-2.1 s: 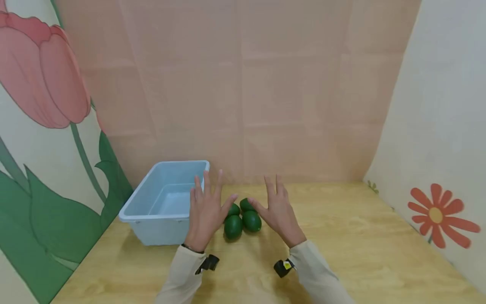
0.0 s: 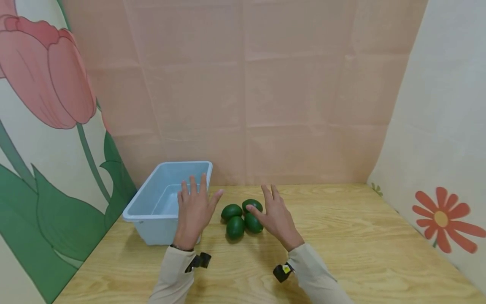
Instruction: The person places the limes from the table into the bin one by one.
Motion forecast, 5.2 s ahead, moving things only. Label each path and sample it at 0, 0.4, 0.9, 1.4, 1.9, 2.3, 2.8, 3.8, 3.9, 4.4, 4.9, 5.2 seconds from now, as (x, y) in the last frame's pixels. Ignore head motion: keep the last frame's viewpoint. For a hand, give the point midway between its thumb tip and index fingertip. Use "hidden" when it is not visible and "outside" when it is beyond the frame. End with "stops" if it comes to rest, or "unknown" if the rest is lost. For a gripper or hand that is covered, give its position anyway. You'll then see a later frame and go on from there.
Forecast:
left hand: (222, 183) (218, 183) (213, 183) (210, 182) (203, 181) (197, 180) (188, 179) (172, 181) (170, 181) (164, 184) (160, 186) (159, 187)
right hand: (264, 195) (263, 197) (259, 200) (252, 205) (247, 209) (244, 212) (242, 215) (236, 224) stops

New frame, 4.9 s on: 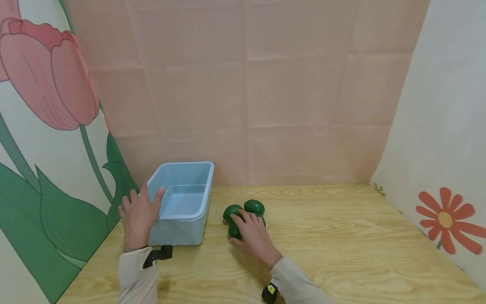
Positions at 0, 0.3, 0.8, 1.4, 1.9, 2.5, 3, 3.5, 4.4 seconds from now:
green lime: (235, 229) (235, 229) (235, 229) (235, 229) (235, 230) (234, 229) (234, 228) (232, 226) (230, 220)
left hand: (162, 187) (161, 188) (160, 190) (160, 193) (160, 195) stops

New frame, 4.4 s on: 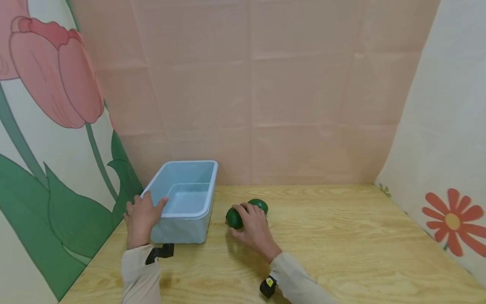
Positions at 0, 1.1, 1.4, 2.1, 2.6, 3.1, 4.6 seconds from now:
green lime: (235, 219) (234, 213) (233, 211) (228, 206) (227, 203) (224, 200) (209, 194)
right hand: (241, 217) (240, 210) (238, 208) (234, 204) (232, 201) (228, 199) (217, 193)

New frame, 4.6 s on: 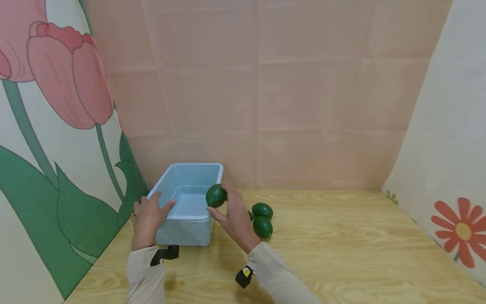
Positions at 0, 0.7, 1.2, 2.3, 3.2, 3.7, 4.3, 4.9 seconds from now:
green lime: (216, 196) (209, 195) (202, 202) stops
right hand: (223, 196) (214, 196) (212, 200) (232, 197) (241, 202) (246, 205) (250, 207) (254, 209)

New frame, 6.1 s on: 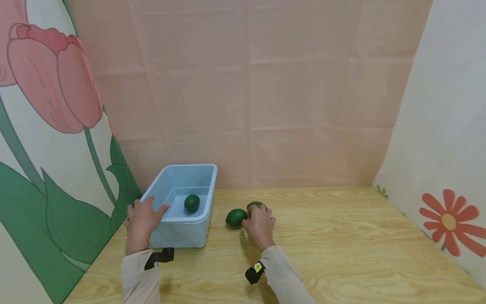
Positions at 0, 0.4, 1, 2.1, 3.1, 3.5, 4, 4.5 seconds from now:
green lime: hidden hidden hidden (250, 212) (245, 210) (244, 209) (244, 207) (242, 206)
right hand: (255, 218) (256, 220) (256, 222) (254, 215) (249, 207) (248, 206) (247, 202) (246, 200)

